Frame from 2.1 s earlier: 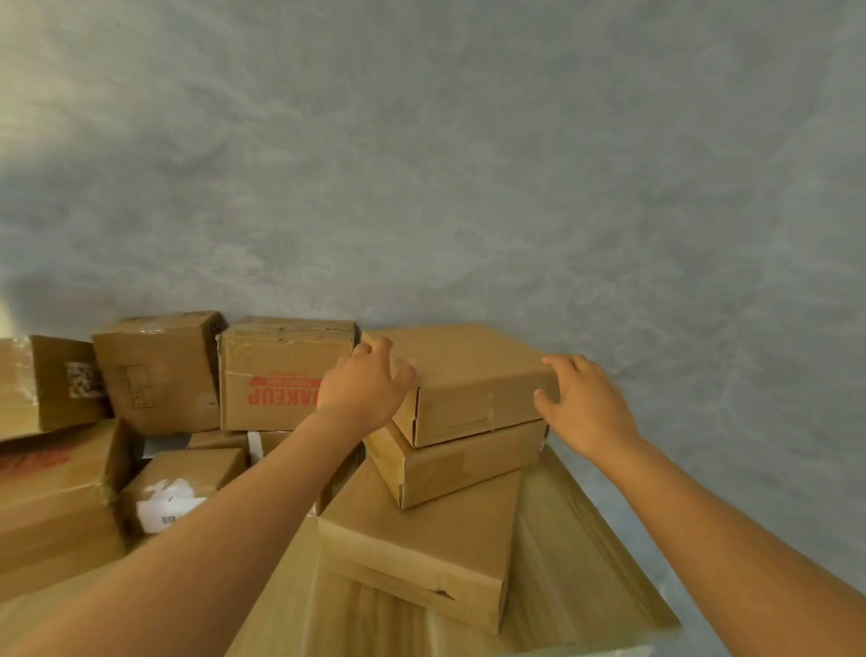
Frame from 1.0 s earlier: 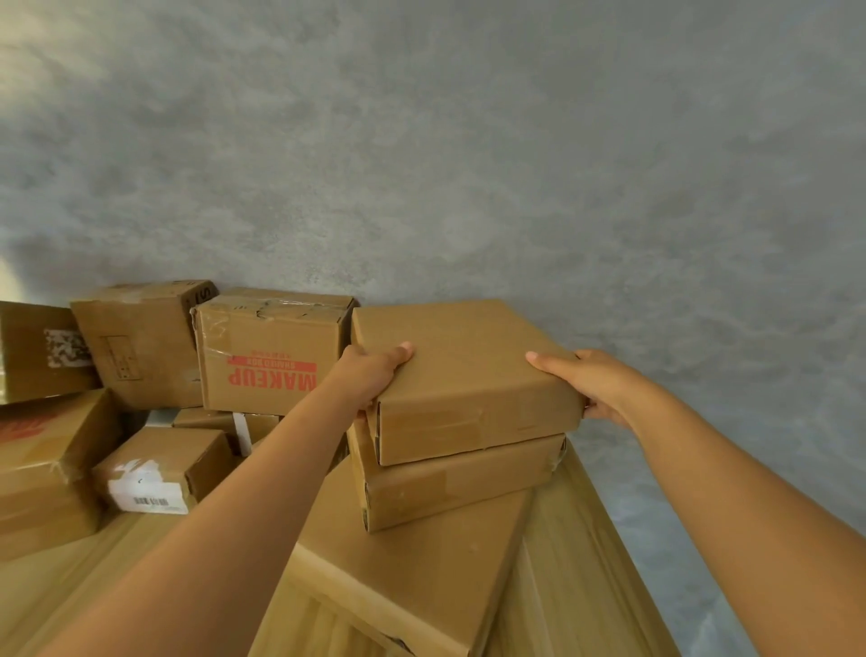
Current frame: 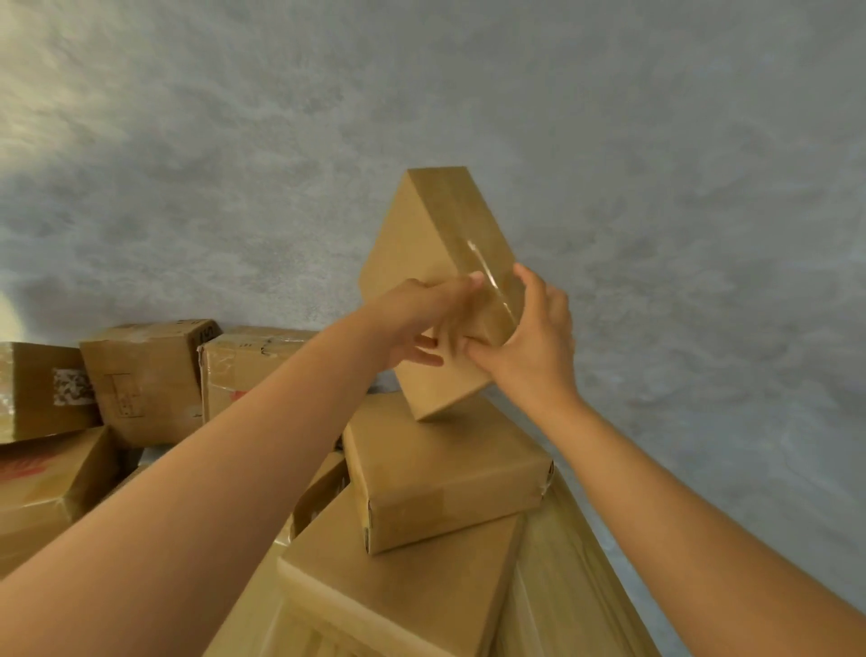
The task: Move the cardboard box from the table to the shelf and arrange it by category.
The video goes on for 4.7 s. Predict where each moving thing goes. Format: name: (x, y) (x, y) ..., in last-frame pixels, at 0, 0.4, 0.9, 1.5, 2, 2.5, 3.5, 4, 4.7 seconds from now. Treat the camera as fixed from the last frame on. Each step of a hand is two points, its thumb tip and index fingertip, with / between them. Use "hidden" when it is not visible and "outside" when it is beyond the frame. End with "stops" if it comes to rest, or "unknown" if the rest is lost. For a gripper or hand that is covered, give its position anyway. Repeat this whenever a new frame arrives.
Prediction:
flat brown cardboard box labeled 处理中: (440, 284) (410, 296) (416, 317) (399, 300) (413, 347) (453, 361) hidden hidden hidden
left hand: (480, 277)/(459, 298) (415, 278)/(363, 305) (323, 298)/(350, 323) (359, 307)/(342, 329) (330, 312)/(342, 323) (372, 312)/(375, 333) unknown
right hand: (459, 337)/(517, 264) (420, 322)/(417, 295) (488, 338)/(503, 347) (440, 336)/(453, 367) (495, 336)/(495, 345) (542, 340)/(544, 352) unknown

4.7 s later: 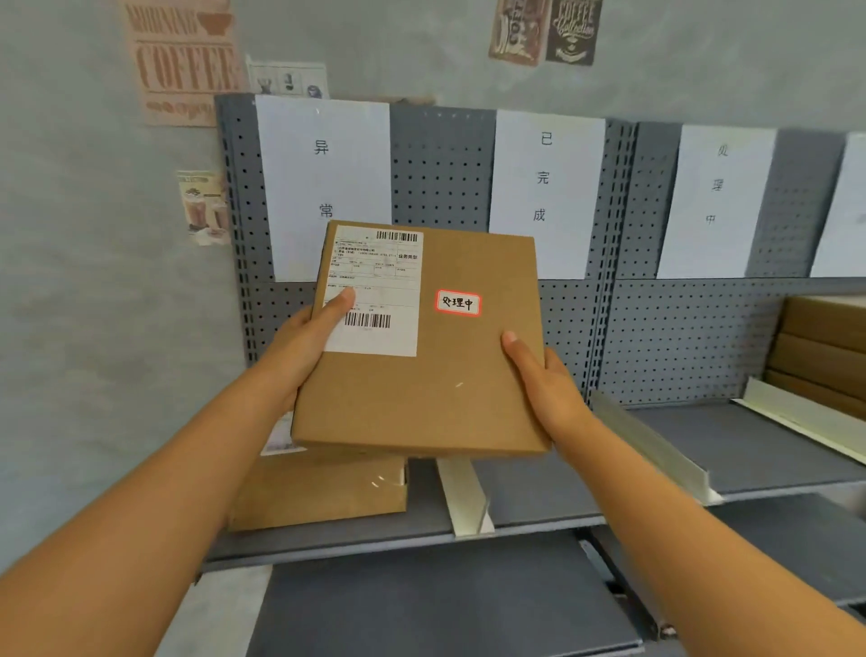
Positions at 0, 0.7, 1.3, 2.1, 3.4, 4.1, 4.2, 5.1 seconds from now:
flat brown cardboard box labeled 处理中: (428, 340) (696, 327) (791, 379) (743, 421) (801, 412) hidden hidden hidden
left hand: (355, 291)/(363, 302) (628, 293)/(607, 308) (731, 351)/(689, 372) (671, 397)/(648, 407) (668, 378)/(643, 360) (187, 570)/(142, 508) outside unknown
right hand: (507, 335)/(516, 347) (741, 317)/(721, 329) (827, 361)/(808, 374) (766, 399)/(779, 413) (734, 385)/(718, 366) (388, 484)/(356, 437) (264, 547)/(229, 490) unknown

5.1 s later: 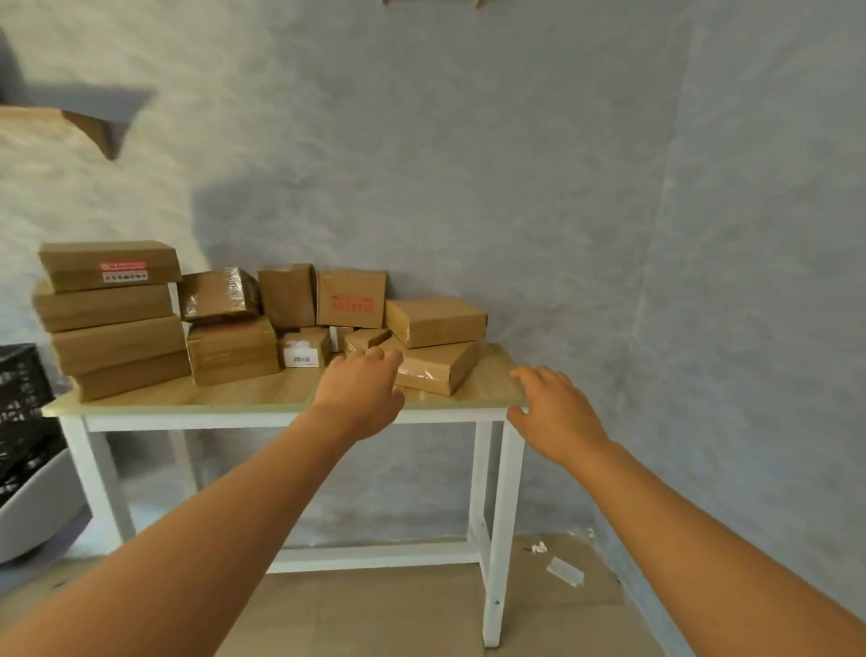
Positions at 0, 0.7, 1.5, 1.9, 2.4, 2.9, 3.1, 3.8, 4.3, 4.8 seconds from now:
flat brown cardboard box labeled 已完成: (436, 321) (436, 321) (436, 321) (439, 321) (441, 308) (427, 275) (407, 280) (404, 288) (401, 268) (402, 277)
left hand: (400, 385)/(400, 356) (380, 323)/(382, 312) (414, 306)/(395, 321) (415, 309)/(399, 319) (410, 307)/(399, 306) (435, 265)/(417, 268) (425, 257)/(395, 270) (367, 263)/(378, 272) (337, 245)/(355, 263) (376, 260)/(365, 267)
right hand: (513, 401)/(513, 376) (459, 334)/(459, 318) (468, 310)/(480, 311) (467, 314)/(476, 320) (464, 299)/(467, 312) (422, 294)/(458, 276) (409, 295)/(426, 279) (433, 283)/(441, 296) (437, 273)/(431, 287) (431, 286)/(453, 299)

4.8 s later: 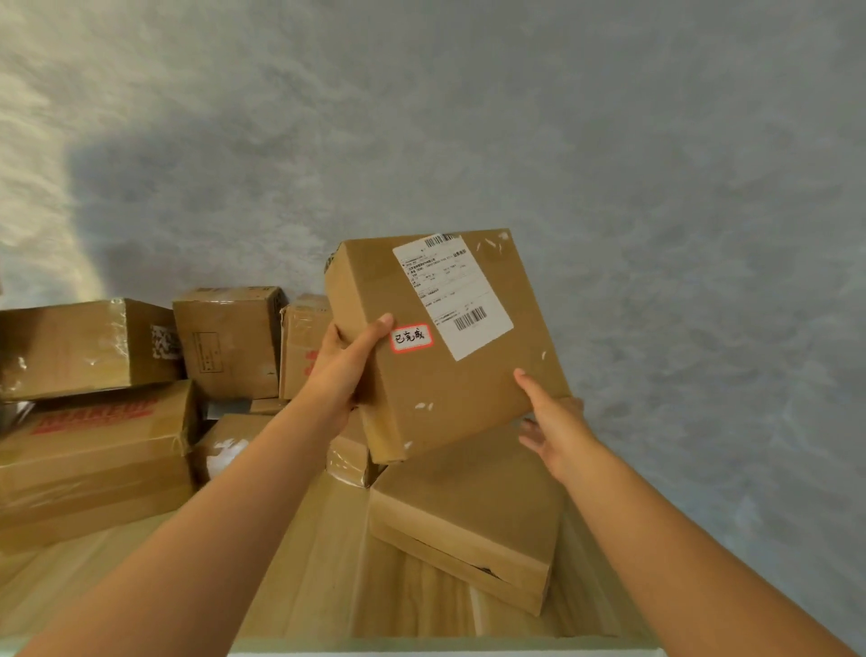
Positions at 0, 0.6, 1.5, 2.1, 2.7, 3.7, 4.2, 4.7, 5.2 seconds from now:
flat brown cardboard box labeled 已完成: (447, 345) (485, 341) (646, 449) hidden hidden hidden hidden hidden hidden
left hand: (395, 316)/(369, 319) (409, 296)/(419, 317) (530, 334)/(556, 365) unknown
right hand: (509, 370)/(544, 389) (551, 323)/(538, 336) (817, 462)/(811, 472) unknown

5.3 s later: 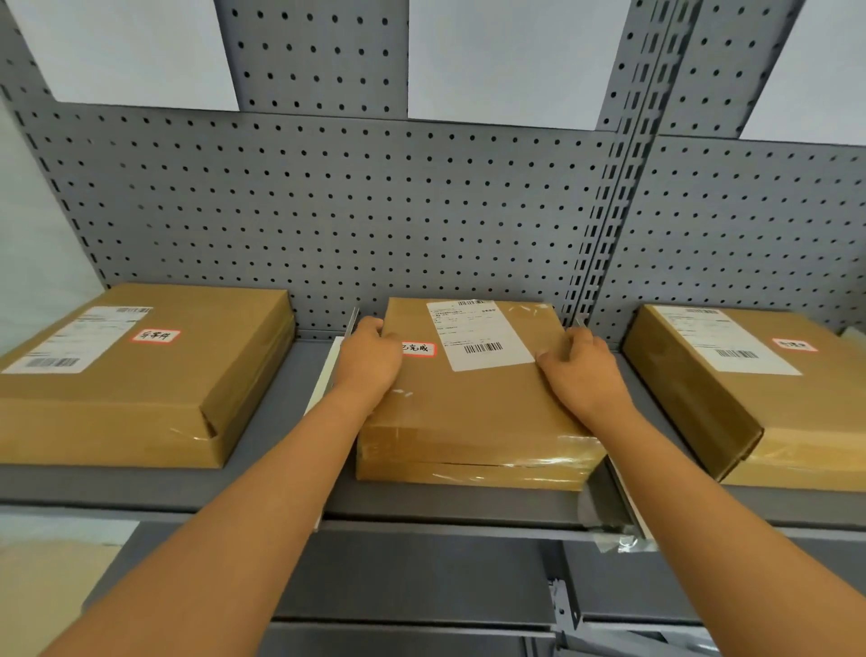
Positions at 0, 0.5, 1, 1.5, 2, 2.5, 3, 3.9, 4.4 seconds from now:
flat brown cardboard box labeled 已完成: (476, 389) outside stops
left hand: (386, 332)/(387, 326) (204, 359)/(199, 319) unknown
right hand: (544, 351)/(564, 337) (331, 349)/(321, 307) outside unknown

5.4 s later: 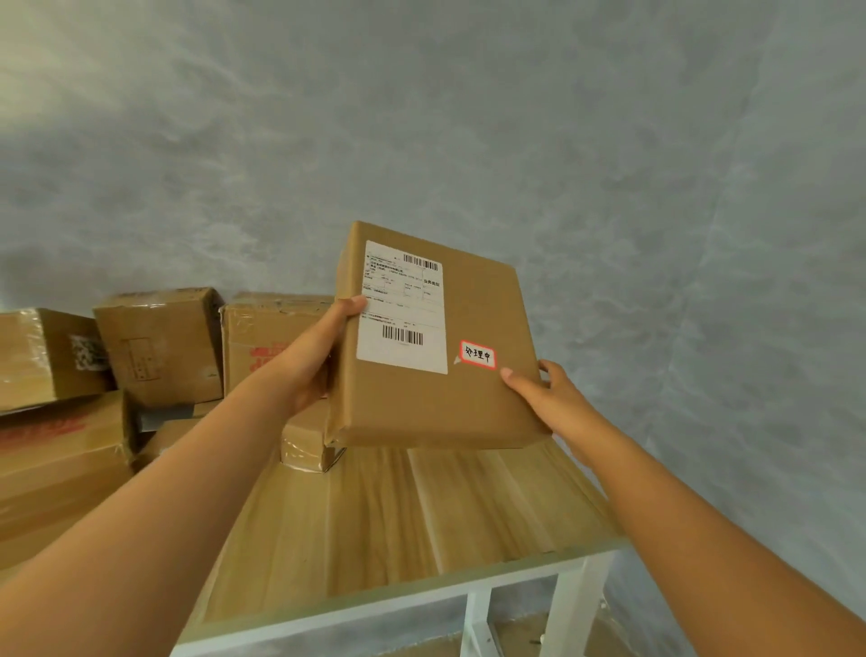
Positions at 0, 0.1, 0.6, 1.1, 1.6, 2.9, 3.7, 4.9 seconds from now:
flat brown cardboard box labeled 处理中: (440, 339) (440, 333) (456, 336) (530, 383) (828, 607) hidden hidden hidden
left hand: (369, 299)/(385, 319) (361, 297)/(382, 316) (366, 297)/(392, 325) (434, 327)/(460, 355) (620, 444)/(657, 477) unknown
right hand: (499, 368)/(527, 359) (506, 355)/(511, 366) (542, 334)/(529, 345) (646, 378)/(643, 398) outside unknown

